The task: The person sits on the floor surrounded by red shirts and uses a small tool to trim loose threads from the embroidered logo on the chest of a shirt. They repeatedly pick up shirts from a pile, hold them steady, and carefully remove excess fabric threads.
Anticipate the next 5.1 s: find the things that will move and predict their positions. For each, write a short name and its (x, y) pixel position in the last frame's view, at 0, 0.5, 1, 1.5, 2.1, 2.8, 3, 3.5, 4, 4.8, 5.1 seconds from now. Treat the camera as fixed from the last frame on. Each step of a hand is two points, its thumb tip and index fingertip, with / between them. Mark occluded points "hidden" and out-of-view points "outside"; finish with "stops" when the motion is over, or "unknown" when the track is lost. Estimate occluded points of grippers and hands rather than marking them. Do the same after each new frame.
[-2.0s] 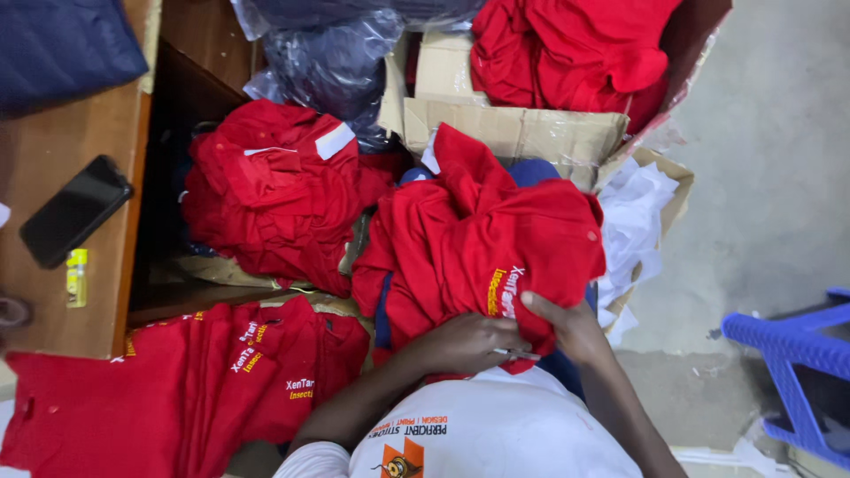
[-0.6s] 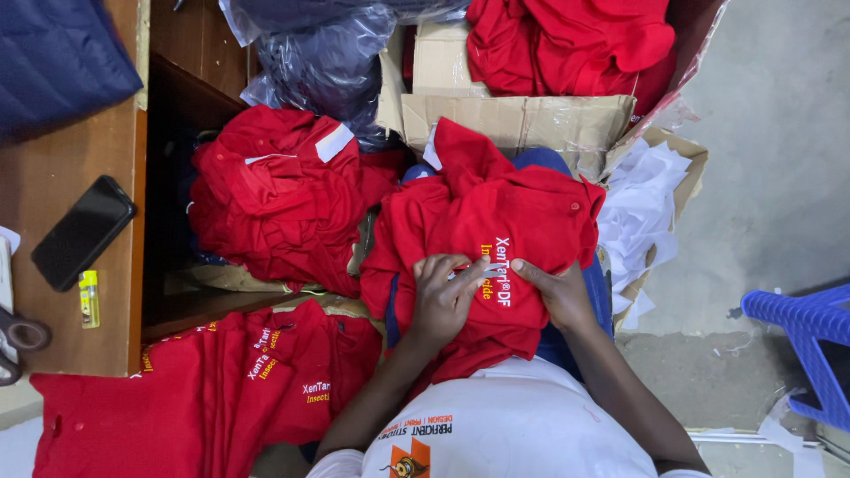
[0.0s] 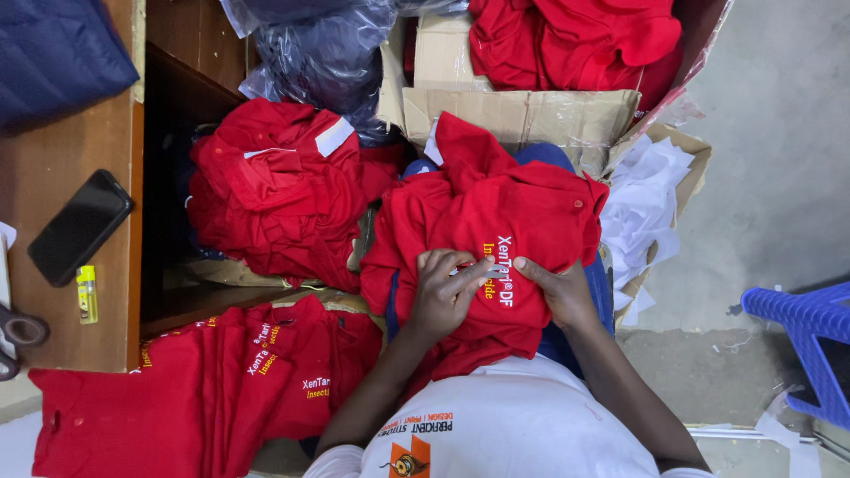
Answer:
small metal thread snips: (483, 272) (481, 271) (480, 273) (494, 288) (491, 292) (492, 288) (496, 290) (492, 287) (493, 287) (484, 283) (484, 283)
left hand: (482, 280)/(490, 263) (482, 278)/(489, 265) (484, 278)/(492, 267) (498, 298)/(497, 276) (499, 298)/(500, 275) (494, 297)/(497, 276) (497, 298)/(499, 275) (493, 294)/(495, 278) (493, 293)/(496, 276) stops
right hand: (508, 262)/(525, 230) (503, 268)/(523, 237) (504, 271)/(526, 238) (514, 267)/(535, 232) (517, 269)/(539, 234) (517, 268)/(537, 237) (515, 269)/(535, 237) (518, 269)/(535, 239) (519, 270)/(533, 243) (517, 291)/(529, 252) (517, 292)/(527, 254)

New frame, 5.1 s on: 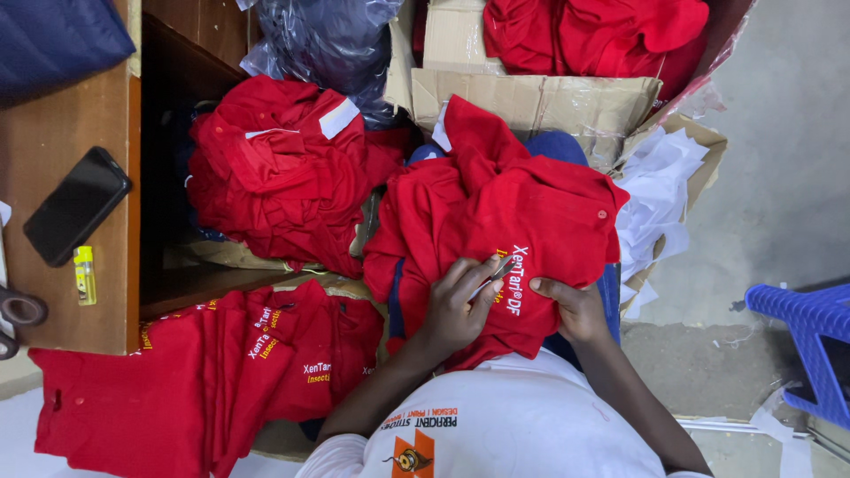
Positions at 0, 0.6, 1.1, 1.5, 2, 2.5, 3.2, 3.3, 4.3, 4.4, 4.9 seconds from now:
small metal thread snips: (493, 276) (497, 269) (498, 264) (484, 288) (494, 301) (501, 299) (499, 290) (498, 291) (504, 292) (502, 292) (493, 290)
left hand: (497, 283)/(501, 262) (495, 276)/(501, 262) (497, 273)/(501, 258) (498, 284)/(497, 264) (502, 307)/(502, 287) (501, 307)/(503, 291) (495, 297)/(502, 282) (491, 295)/(501, 280) (500, 299)/(505, 289) stops
right hand: (526, 286)/(538, 247) (524, 284)/(537, 248) (526, 281)/(539, 242) (523, 280)/(535, 246) (528, 275)/(538, 248) (531, 277)/(540, 250) (516, 302)/(524, 273) (521, 290)/(529, 266) (529, 291)/(542, 261) stops

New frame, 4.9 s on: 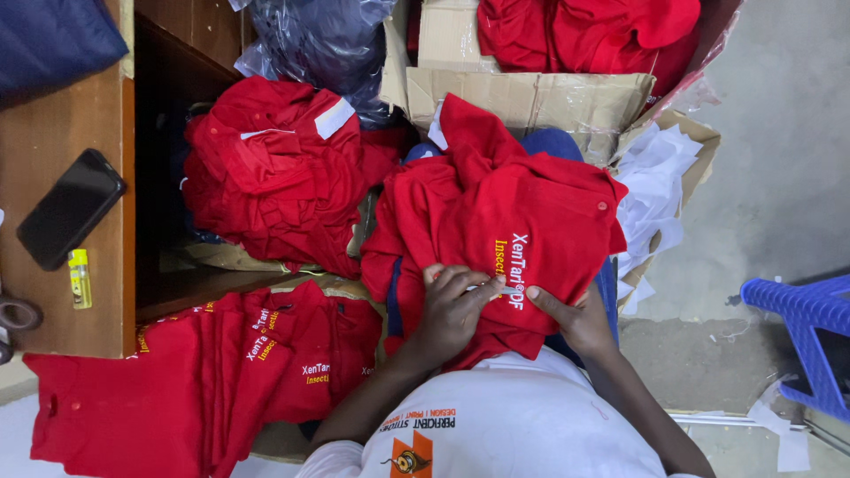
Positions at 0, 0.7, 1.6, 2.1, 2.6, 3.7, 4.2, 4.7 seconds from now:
left hand: (492, 295)/(501, 285) (502, 304)/(510, 291) (491, 290)/(495, 264) (492, 291)/(497, 266) (489, 295)/(494, 272) (490, 299)/(496, 277) (488, 305)/(491, 281) (488, 304)/(490, 281)
right hand: (527, 284)/(537, 263) (515, 281)/(515, 251) (521, 285)/(535, 249) (520, 287)/(535, 255) (530, 281)/(540, 248) (529, 283)/(540, 248) (510, 290)/(527, 251) (511, 291)/(526, 253)

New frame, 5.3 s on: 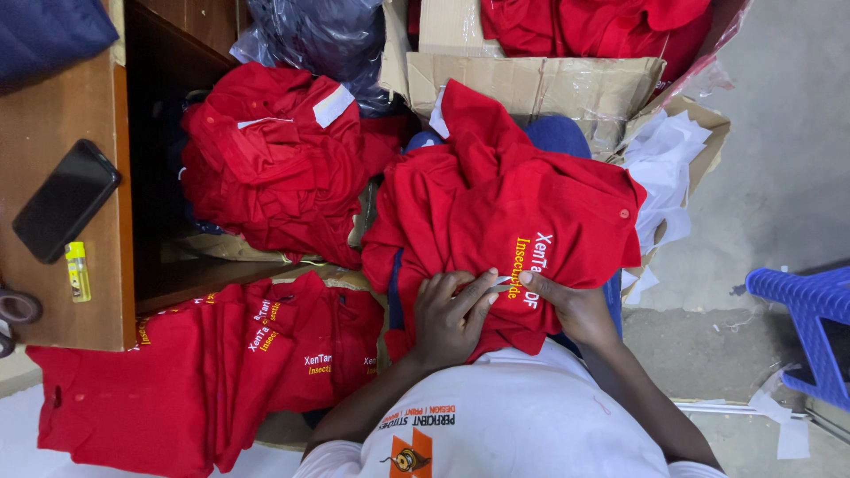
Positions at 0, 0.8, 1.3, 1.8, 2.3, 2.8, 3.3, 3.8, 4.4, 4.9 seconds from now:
small metal thread snips: (495, 284) (495, 284) (494, 286) (497, 284) (496, 282) (497, 282) (489, 282) (492, 302) stops
left hand: (492, 297)/(495, 274) (492, 292)/(497, 270) (492, 290)/(497, 272) (492, 290)/(499, 275) (493, 294)/(495, 270) (494, 294)/(496, 273) (491, 287)/(496, 264) (494, 308)/(496, 287) stops
right hand: (515, 282)/(532, 242) (514, 277)/(532, 240) (514, 277)/(530, 241) (513, 277)/(533, 240) (511, 279)/(530, 243) (511, 281)/(530, 246) (513, 274)/(531, 239) (525, 273)/(538, 245) (535, 274)/(545, 246) (523, 269)/(534, 237)

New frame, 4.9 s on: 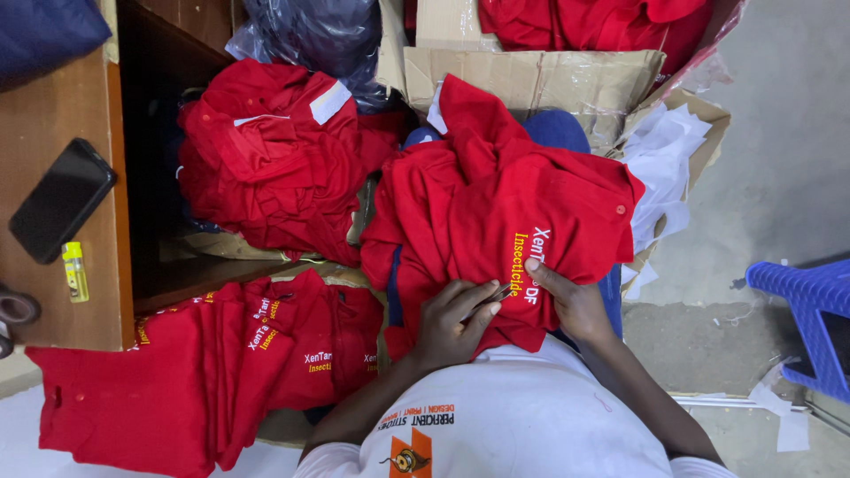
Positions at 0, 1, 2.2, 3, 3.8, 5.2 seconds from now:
small metal thread snips: (487, 301) (498, 299) (498, 299) (455, 321) (468, 265) (492, 298)
left hand: (499, 304)/(500, 285) (503, 306)/(505, 289) (500, 308)/(501, 290) (489, 331)/(506, 321) (494, 273)/(486, 237) (497, 302)/(505, 280)
right hand: (522, 265)/(533, 233) (524, 268)/(535, 239) (531, 268)/(541, 240) (515, 299)/(520, 258) (490, 298)/(495, 258) (511, 297)/(522, 255)

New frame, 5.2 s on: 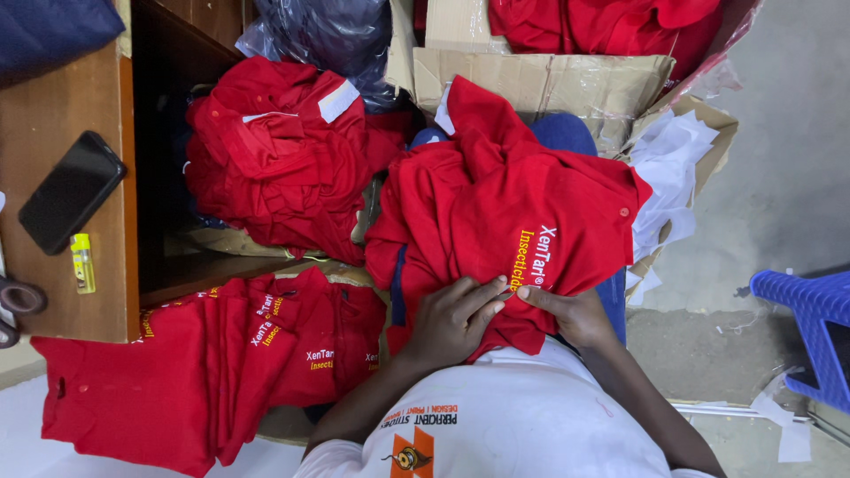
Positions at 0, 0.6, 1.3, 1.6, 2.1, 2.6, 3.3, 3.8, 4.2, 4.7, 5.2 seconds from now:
small metal thread snips: (497, 299) (497, 299) (497, 295) (492, 294) (519, 298) (502, 278) (503, 278) (505, 274) (502, 270) (503, 275) (510, 298)
left hand: (502, 303)/(510, 281) (501, 305)/(510, 283) (500, 300)/(507, 282) (499, 302)/(505, 278) (525, 306)/(529, 288) (513, 281)/(517, 256) (511, 281)/(516, 258) (511, 279)/(520, 258) (507, 280)/(514, 255) (508, 282)/(514, 259) (542, 314)/(536, 328)
right hand: (515, 298)/(527, 257) (517, 297)/(529, 253) (517, 297)/(527, 253) (515, 307)/(520, 269) (541, 273)/(542, 242) (530, 286)/(544, 247) (532, 288)/(538, 248) (532, 287)/(539, 249) (531, 282)/(539, 245) (531, 282)/(540, 245) (521, 291)/(516, 287)

